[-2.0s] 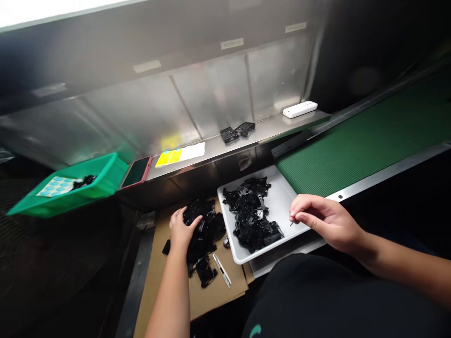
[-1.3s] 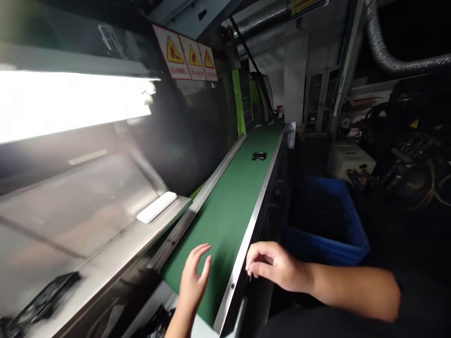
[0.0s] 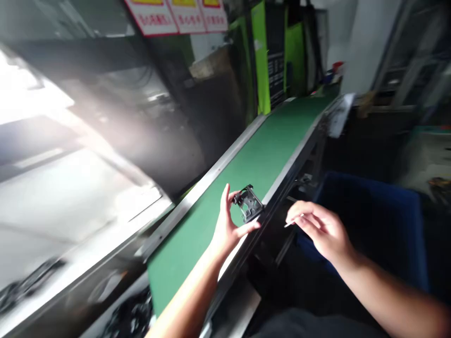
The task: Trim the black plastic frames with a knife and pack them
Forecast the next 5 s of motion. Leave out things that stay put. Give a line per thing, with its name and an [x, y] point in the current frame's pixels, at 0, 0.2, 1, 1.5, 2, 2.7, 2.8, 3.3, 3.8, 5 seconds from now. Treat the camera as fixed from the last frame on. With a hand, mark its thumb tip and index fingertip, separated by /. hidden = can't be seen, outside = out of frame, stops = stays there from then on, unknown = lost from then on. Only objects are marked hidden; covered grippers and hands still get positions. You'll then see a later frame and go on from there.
black plastic frame: [248, 204] [209, 260] hidden hidden outside outside outside outside outside hidden
thin metal pin: [290, 223] [216, 268] hidden hidden hidden outside outside outside outside hidden
left hand: [259, 224]/[227, 185] [230, 286]/[179, 242] unknown
right hand: [296, 220]/[293, 223] [221, 265]/[219, 267] unknown

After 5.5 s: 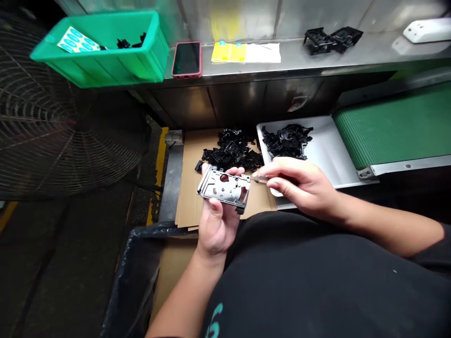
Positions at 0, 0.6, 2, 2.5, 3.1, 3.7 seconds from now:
black plastic frame: [225, 189] [271, 176] [275, 169] [280, 172] [303, 170] [343, 172]
silver utility knife: [262, 177] [284, 182] [286, 181] [324, 188] [348, 169] [389, 152]
left hand: [213, 196]/[217, 168] [285, 192]/[241, 151] [292, 189]/[244, 141] [291, 179]/[258, 140] [332, 218]/[271, 140] [372, 206]/[322, 142]
right hand: [265, 183]/[253, 183] [298, 179]/[295, 182] [303, 178]/[300, 180] [322, 212]/[301, 162] [334, 192]/[333, 171] [382, 165]/[359, 138]

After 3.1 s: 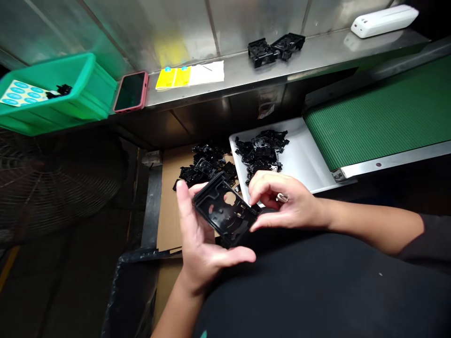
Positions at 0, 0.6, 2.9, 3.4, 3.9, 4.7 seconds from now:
black plastic frame: [225, 209] [264, 209] [184, 275] [158, 298] [157, 281] [156, 258]
silver utility knife: [281, 198] [321, 178] [237, 301] [219, 270] [225, 234] [230, 226]
left hand: [256, 261]/[183, 184] [293, 247]/[237, 179] unknown
right hand: [252, 234]/[253, 209] [294, 203]/[273, 173] [203, 295]/[198, 294] [166, 297]/[187, 279] [185, 263]/[193, 233] [204, 268]/[191, 253]

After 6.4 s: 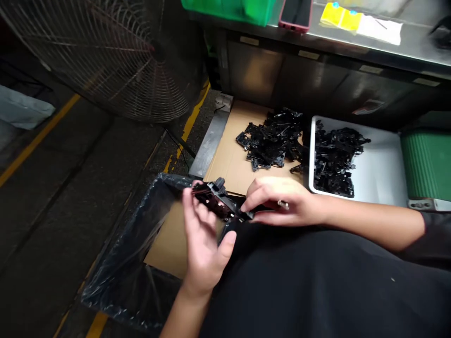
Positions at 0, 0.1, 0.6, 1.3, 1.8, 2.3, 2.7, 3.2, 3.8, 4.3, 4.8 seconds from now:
black plastic frame: [218, 203] [211, 209] [211, 213] hidden hidden hidden hidden hidden hidden hidden hidden
black plastic frame: [266, 158] [266, 158] [266, 158] [266, 158] [263, 152] [306, 165] [338, 172] [315, 159] [317, 165] [306, 170] [318, 171]
silver utility knife: [281, 205] [245, 223] [249, 216] [273, 202] [318, 184] [337, 155] [372, 145] [369, 160] [356, 170] [354, 175] [373, 172]
left hand: [226, 230]/[194, 192] [212, 224]/[207, 199] [213, 203]/[209, 201] [200, 189]/[194, 187] [270, 146]/[265, 144] [306, 173]/[306, 166] [344, 170]/[332, 162] [338, 167]/[304, 138] [343, 182]/[308, 138] [333, 187]/[289, 142] [351, 190]/[302, 137]
right hand: [255, 225]/[244, 216] [232, 233]/[220, 229] [242, 222]/[239, 220] [262, 209]/[260, 205] [305, 187]/[303, 186] [323, 156]/[314, 147] [357, 154]/[342, 147] [377, 162]/[364, 160] [364, 173]/[361, 176] [363, 180]/[358, 185] [382, 177]/[379, 179]

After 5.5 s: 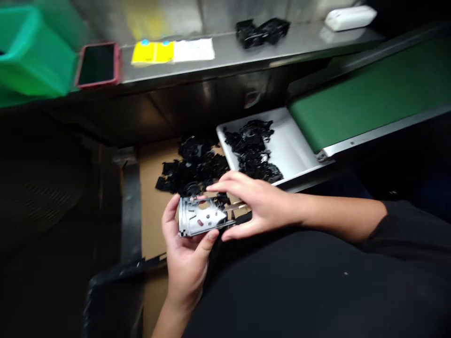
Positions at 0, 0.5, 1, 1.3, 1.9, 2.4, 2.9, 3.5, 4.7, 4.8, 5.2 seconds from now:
black plastic frame: [203, 216] [353, 183] hidden hidden hidden hidden hidden hidden hidden hidden hidden
black plastic frame: [193, 193] [193, 193] [193, 193] [192, 194] [227, 210] [192, 223] [178, 246] [175, 264] [195, 244] [198, 247] [207, 261]
silver utility knife: [236, 206] [369, 184] [334, 197] [317, 203] [245, 184] [231, 197] [201, 248] [200, 256] [247, 221] [247, 223] [248, 217]
left hand: [217, 226]/[178, 198] [254, 194]/[249, 184] [202, 196]/[196, 196] [195, 194]/[184, 192] [232, 218]/[221, 194] [200, 239]/[161, 209] [197, 264]/[136, 243] [209, 278]/[141, 260] [193, 301]/[148, 233] [219, 311]/[152, 231] [241, 306]/[161, 243]
right hand: [228, 239]/[209, 194] [352, 187]/[358, 182] unknown

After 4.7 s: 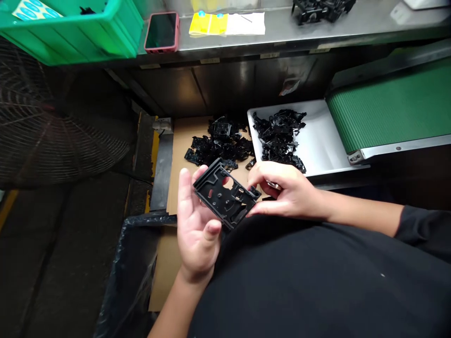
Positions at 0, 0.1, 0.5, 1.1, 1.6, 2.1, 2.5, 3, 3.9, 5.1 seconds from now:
black plastic frame: [225, 193] [228, 196] [234, 209] [244, 188] [254, 172] [253, 161] [244, 166] [235, 185] [166, 219] [106, 260]
silver utility knife: [273, 186] [273, 187] [279, 177] [300, 176] [306, 156] [302, 145] [305, 165] [298, 169] [246, 192] [166, 243]
left hand: [222, 230]/[190, 174] [240, 245]/[193, 174] [255, 253]/[201, 182] [251, 216]/[216, 168] [243, 180]/[240, 166] [246, 171]/[239, 155] [261, 206]/[214, 155] [258, 224]/[219, 195] [208, 258]/[116, 201] [140, 281]/[91, 247]
right hand: [247, 218]/[250, 196] [249, 224]/[254, 199] [255, 215]/[244, 171] [267, 210]/[269, 192] [274, 187]/[279, 174] [273, 177]/[277, 163] [276, 191]/[271, 174] [267, 206]/[261, 185] [214, 236]/[210, 212] [140, 278]/[136, 261]

